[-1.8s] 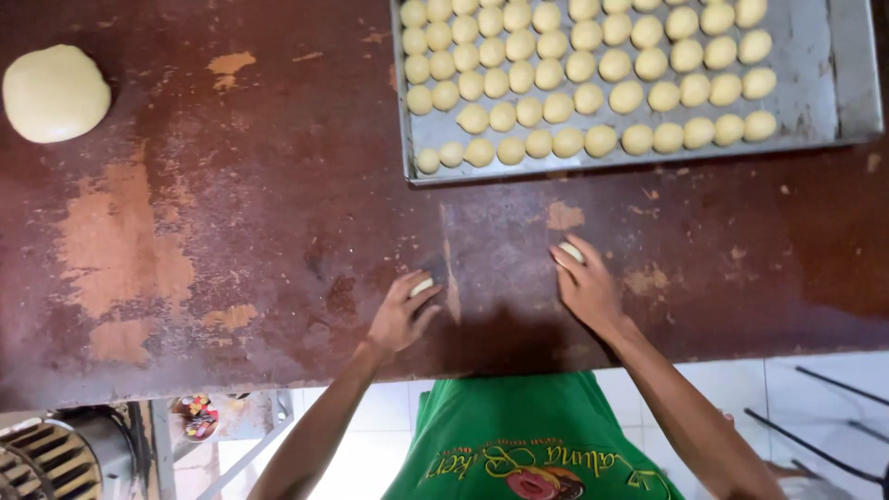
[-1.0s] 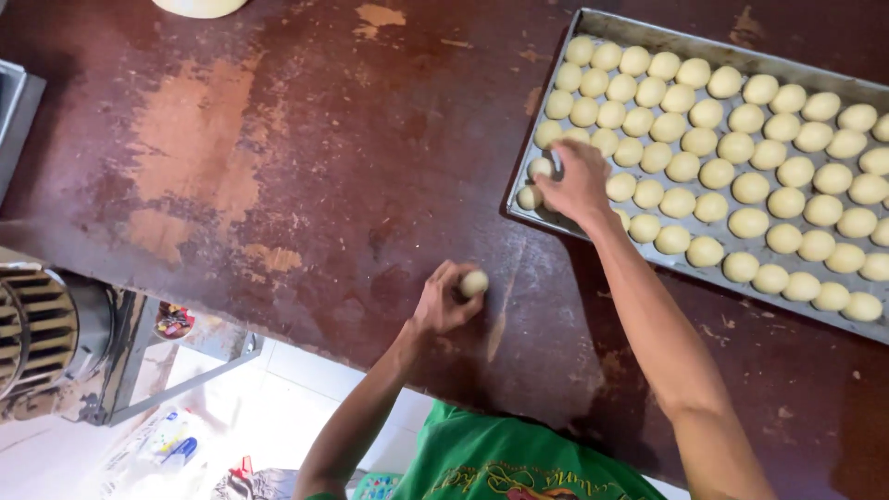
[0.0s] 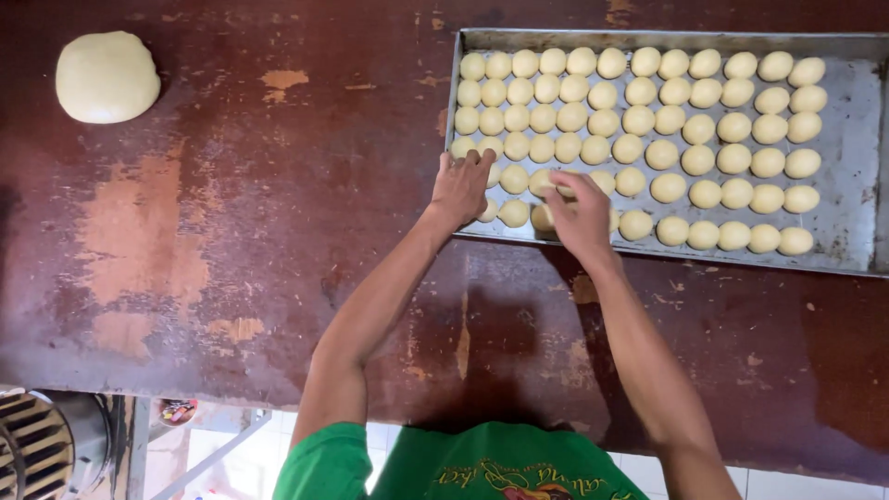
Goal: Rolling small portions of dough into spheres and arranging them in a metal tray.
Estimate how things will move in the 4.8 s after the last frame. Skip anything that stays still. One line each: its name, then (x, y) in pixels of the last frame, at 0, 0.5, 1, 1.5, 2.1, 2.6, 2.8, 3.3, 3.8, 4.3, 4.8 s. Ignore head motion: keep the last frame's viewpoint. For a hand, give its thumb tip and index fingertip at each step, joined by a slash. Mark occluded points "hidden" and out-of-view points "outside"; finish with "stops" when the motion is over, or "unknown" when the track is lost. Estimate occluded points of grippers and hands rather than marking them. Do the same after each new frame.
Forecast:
small dough ball: (514, 179) (511, 172) (592, 191) (634, 371) (574, 358) (588, 317) (586, 322) (583, 334) (579, 347) (580, 314) hidden
small dough ball: (514, 212) (514, 212) (518, 224) (467, 324) (428, 349) (433, 310) (431, 317) (427, 334) (411, 330) (424, 302) hidden
left hand: (477, 192)/(488, 164) (476, 189)/(488, 168) (519, 225)/(531, 211) (476, 294)/(466, 315) (445, 354)/(465, 326) (445, 311)/(451, 299) (482, 347)/(485, 326) (449, 362)/(456, 339) (433, 337)/(440, 316) (448, 307)/(446, 294) (469, 303)/(473, 283)
right hand: (548, 193)/(554, 178) (514, 185)/(507, 170) (638, 186)/(614, 165) (661, 327)/(646, 350) (572, 349)/(571, 326) (563, 311)/(576, 291) (514, 318)/(529, 293) (531, 340)/(536, 325) (555, 331)/(561, 324) (560, 305)/(571, 294) (536, 285)/(551, 274)

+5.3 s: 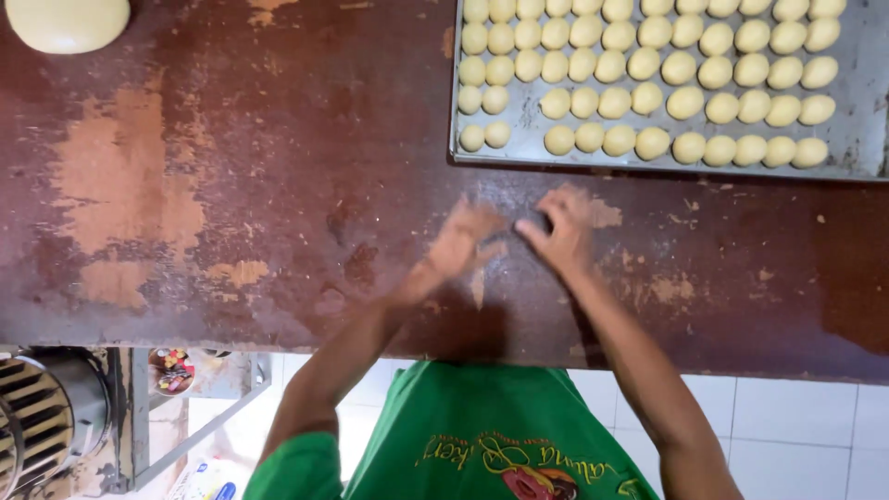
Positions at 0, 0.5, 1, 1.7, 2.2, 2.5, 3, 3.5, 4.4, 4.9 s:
small dough ball: hidden hidden (452, 247) hidden hidden hidden hidden hidden hidden (429, 254)
left hand: (495, 248)/(496, 225) (487, 265)/(490, 245) (474, 260)/(475, 238) (494, 227)/(496, 204) (499, 254)/(500, 231) (474, 228)/(473, 211) (477, 213)/(477, 190) (493, 224)/(489, 204) (481, 210)/(480, 193) (437, 265)/(439, 244)
right hand: (532, 228)/(546, 214) (529, 240)/(542, 225) (531, 244)/(534, 235) (533, 215)/(543, 206) (520, 234)/(532, 218) (552, 207)/(558, 195) (528, 201)/(543, 187) (530, 206)/(546, 189) (546, 199)/(552, 189) (576, 215)/(587, 194)

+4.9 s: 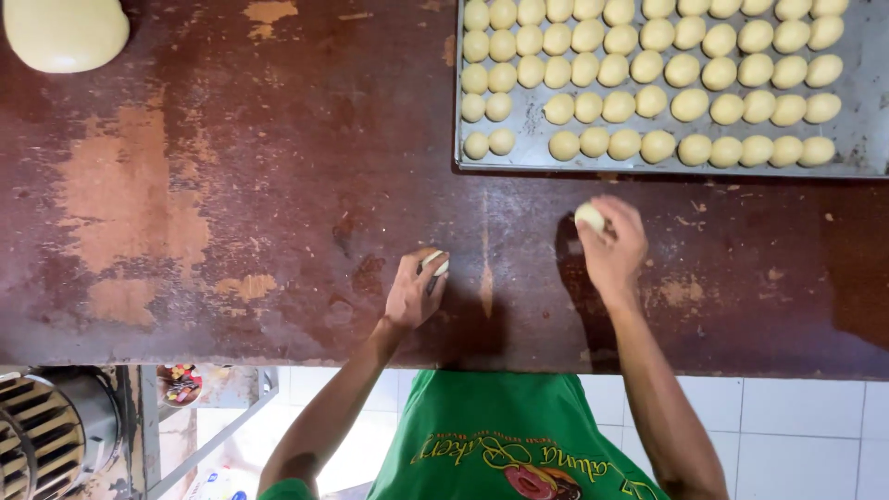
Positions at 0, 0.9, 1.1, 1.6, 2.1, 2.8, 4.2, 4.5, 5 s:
small dough ball: (590, 218) (538, 133) stops
small dough ball: (435, 264) (499, 118) (527, 97) (530, 95) stops
small dough ball: (558, 108) (558, 108) (558, 108) (563, 95) (444, 239) (476, 265) hidden (434, 256) hidden
small dough ball: (564, 144) (564, 144) (564, 144) (564, 144) (560, 128) (597, 243) hidden (608, 255) hidden
left hand: (443, 274)/(444, 253) (505, 140)/(509, 102) (522, 111)/(534, 86) (568, 103)/(571, 93) (448, 214)/(452, 236) (482, 281)/(477, 256) (499, 263)/(501, 232) (446, 268)/(455, 260) (481, 251)/(481, 227)
right hand: (581, 221)/(591, 200) (562, 191)/(577, 169) (594, 223)/(607, 208) (611, 224)/(620, 211) (556, 134)/(542, 124) (609, 238)/(605, 232) (536, 240)/(562, 204) (586, 254)/(599, 241) (574, 231)/(589, 217)

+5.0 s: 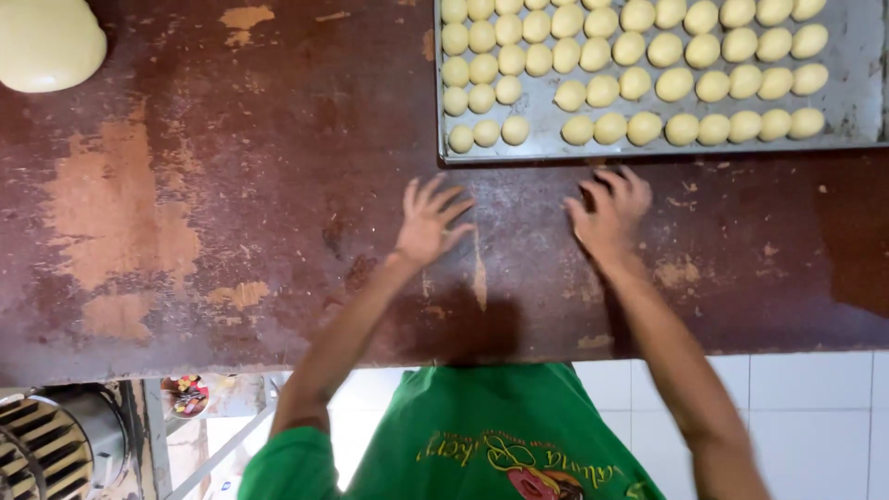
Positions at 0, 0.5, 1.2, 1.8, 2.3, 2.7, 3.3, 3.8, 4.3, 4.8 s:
small dough ball: hidden hidden (430, 243) hidden hidden hidden hidden (449, 243) (454, 234) (514, 100)
small dough ball: hidden hidden (599, 241) hidden hidden hidden hidden (568, 241) (556, 113) (548, 115)
left hand: (470, 239)/(469, 215) (495, 235)/(498, 204) (452, 253)/(451, 242) (481, 228)/(478, 217) (485, 239)/(481, 212) (492, 212)/(487, 207) (472, 260)/(476, 235) (475, 271)/(471, 244) (466, 260)/(468, 228) (523, 108)/(521, 75)
right hand: (562, 214)/(577, 200) (541, 210)/(557, 193) (579, 235)/(585, 225) (548, 200)/(561, 186) (530, 214)/(540, 201) (540, 203)/(548, 192) (554, 241)/(557, 229) (558, 250)/(563, 233) (557, 114)/(558, 89) (597, 217)/(621, 193)

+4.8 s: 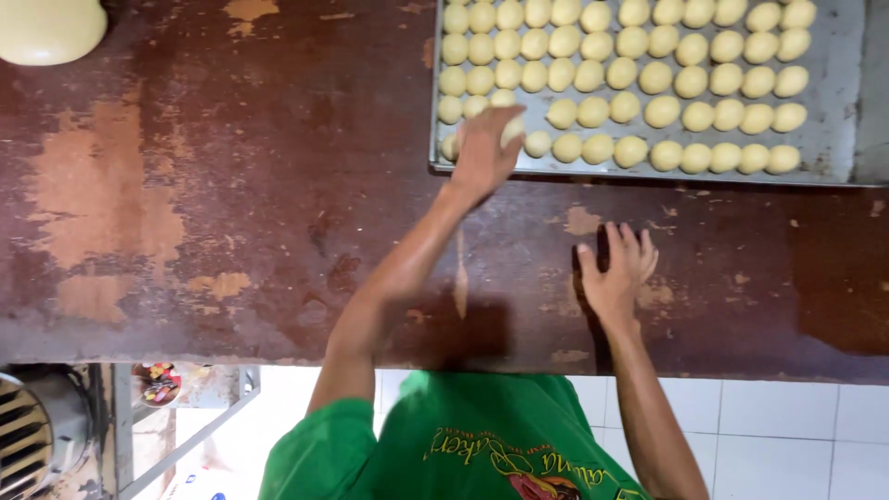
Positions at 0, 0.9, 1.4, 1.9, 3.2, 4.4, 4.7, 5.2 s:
small dough ball: (511, 133) (537, 105) stops
small dough ball: (561, 112) (561, 112) (547, 162) (447, 262) hidden hidden hidden hidden
small dough ball: (567, 147) (567, 147) (567, 147) (567, 147) (586, 174) hidden hidden hidden
left hand: (519, 141)/(518, 110) (510, 121)/(514, 96) (541, 171)/(551, 163) (455, 271)/(453, 245) (466, 274)/(462, 268) (439, 311)/(449, 295) (479, 272)/(480, 244) (485, 292)/(484, 262)
right hand: (584, 247)/(607, 226) (584, 263)/(613, 234) (588, 260)/(608, 239) (587, 193)/(589, 180) (599, 167)/(588, 160) (528, 299)/(534, 284) (523, 246)/(545, 227) (500, 255)/(520, 229)

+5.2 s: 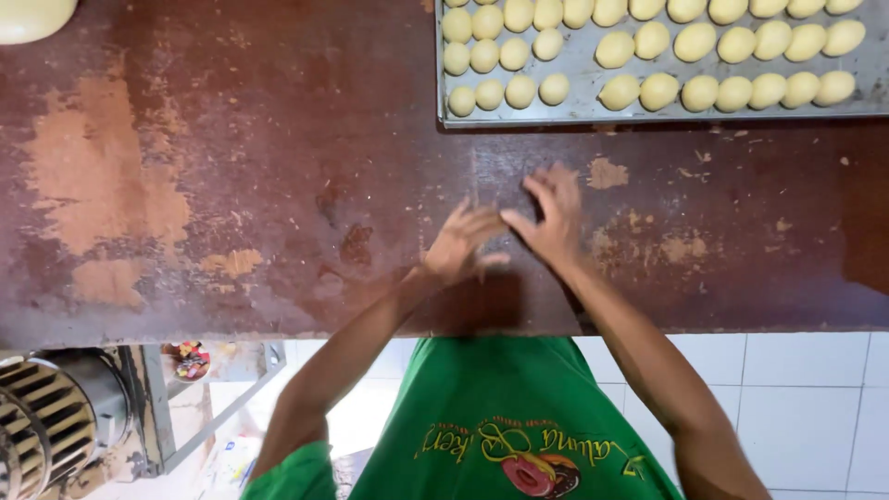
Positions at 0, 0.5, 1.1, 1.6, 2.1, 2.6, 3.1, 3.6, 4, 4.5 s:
small dough ball: hidden hidden (425, 229) (431, 203) hidden hidden hidden hidden hidden hidden
small dough ball: hidden hidden (573, 230) (559, 202) hidden hidden hidden hidden hidden hidden
left hand: (500, 256)/(497, 225) (487, 250)/(488, 222) (450, 241)/(454, 229) (457, 215)/(454, 201) (457, 206)/(456, 183) (472, 202)/(467, 185) (482, 214)/(483, 192) (484, 223)/(480, 202) (484, 215)/(486, 196) (471, 234)/(469, 208)
right hand: (514, 216)/(534, 188) (513, 223)/(527, 208) (551, 227)/(554, 218) (538, 211)/(543, 207) (545, 187)/(549, 177) (529, 176)/(542, 162) (507, 195)/(517, 183) (506, 201)/(517, 187) (516, 197)/(525, 185) (493, 217)/(501, 203)

